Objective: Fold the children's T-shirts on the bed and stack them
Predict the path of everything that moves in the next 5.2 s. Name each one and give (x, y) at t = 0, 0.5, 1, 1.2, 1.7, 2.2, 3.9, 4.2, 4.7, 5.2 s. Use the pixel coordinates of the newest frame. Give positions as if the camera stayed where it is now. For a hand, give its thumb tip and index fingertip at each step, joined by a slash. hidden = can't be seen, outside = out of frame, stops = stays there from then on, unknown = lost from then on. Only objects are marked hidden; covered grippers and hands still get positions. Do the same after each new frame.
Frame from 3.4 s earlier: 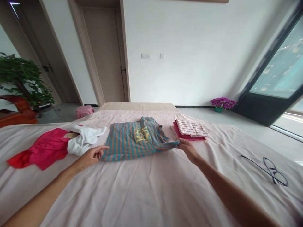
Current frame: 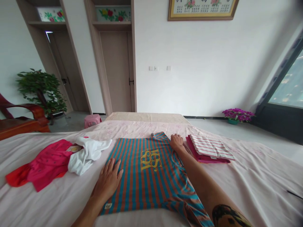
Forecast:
teal and orange striped T-shirt: (144, 169) (142, 169) (143, 170) (143, 169) (144, 169) (142, 170) (141, 159) (142, 159) (145, 177) (146, 174)
left hand: (121, 170)/(120, 161) (121, 170)/(120, 160) (121, 169)/(120, 161) (120, 169)/(120, 161) (120, 170)/(120, 161) (119, 174)/(119, 163) (107, 167)/(103, 159) (108, 167)/(107, 159) (103, 186)/(105, 178) (102, 180)/(107, 176)

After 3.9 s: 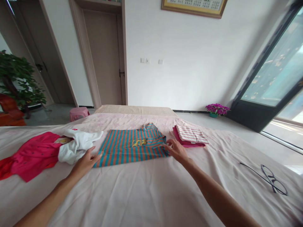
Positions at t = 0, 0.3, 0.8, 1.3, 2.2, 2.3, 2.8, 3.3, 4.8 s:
teal and orange striped T-shirt: (133, 146) (134, 146) (136, 160) (137, 158) (136, 159) (136, 159) (137, 159) (136, 163) (139, 165)
left hand: (100, 154)/(96, 148) (102, 154)/(100, 147) (98, 170)/(99, 164) (96, 165)/(101, 162) (107, 144)/(109, 140) (108, 141)/(109, 137) (110, 142)/(110, 140) (102, 157)/(107, 154) (101, 168)/(108, 169)
right hand: (165, 145)/(167, 144) (171, 152)/(170, 154) (181, 161)/(178, 159) (167, 146)/(167, 147) (159, 133)/(158, 131) (157, 133)/(157, 130) (159, 133)/(157, 132) (172, 154)/(164, 152) (174, 176)/(168, 174)

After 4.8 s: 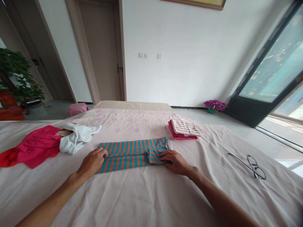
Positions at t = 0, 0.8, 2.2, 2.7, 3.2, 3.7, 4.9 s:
teal and orange striped T-shirt: (134, 154) (133, 154) (132, 155) (135, 154) (149, 152) (148, 152) (138, 156)
left hand: (100, 157)/(106, 158) (104, 154)/(102, 157) (102, 153)/(98, 155) (111, 146)/(111, 143) (144, 149)/(144, 148) (140, 152)/(137, 145) (132, 145)/(131, 139)
right hand: (165, 164)/(160, 162) (158, 153)/(158, 144) (146, 155)/(145, 145) (144, 155)/(144, 145) (149, 151)/(148, 143) (145, 158)/(145, 146) (140, 153)/(137, 151)

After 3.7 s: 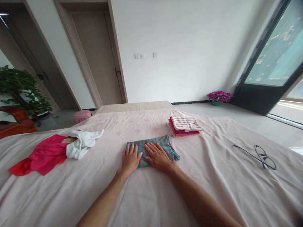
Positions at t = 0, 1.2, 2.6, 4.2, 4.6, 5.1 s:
teal and orange striped T-shirt: (149, 151) (137, 156) (150, 155) (148, 158) (175, 118) (188, 120)
left hand: (141, 152)/(138, 145) (130, 146)/(129, 140) (156, 169)/(151, 152) (130, 158)/(130, 151) (132, 159)/(132, 153) (133, 159)/(134, 155)
right hand: (146, 157)/(145, 145) (140, 153)/(137, 151) (153, 148)/(154, 140) (151, 151)/(150, 151) (180, 117)/(180, 113) (188, 117)/(191, 116)

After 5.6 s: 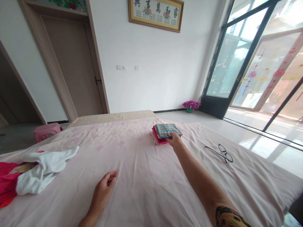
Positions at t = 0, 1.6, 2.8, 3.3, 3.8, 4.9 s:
white printed T-shirt: (44, 169) (88, 155) (120, 169) (114, 163) (113, 145) (110, 158)
left hand: (117, 177)/(118, 172) (87, 155)/(92, 155) (81, 174)/(79, 167) (72, 168)/(72, 163) (64, 135)/(61, 130) (62, 189)/(64, 182)

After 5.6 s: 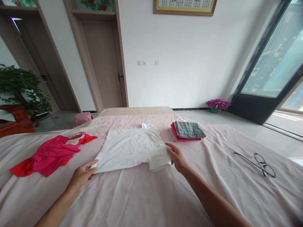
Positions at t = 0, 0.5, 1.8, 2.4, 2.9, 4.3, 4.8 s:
white printed T-shirt: (133, 148) (131, 156) (130, 157) (131, 150) (133, 146) (134, 154) (134, 154)
right hand: (167, 149)/(165, 144) (174, 154)/(171, 152) (175, 169)/(166, 170) (164, 145)/(162, 145) (163, 140)/(164, 140) (155, 149)/(155, 142) (156, 133)/(154, 129)

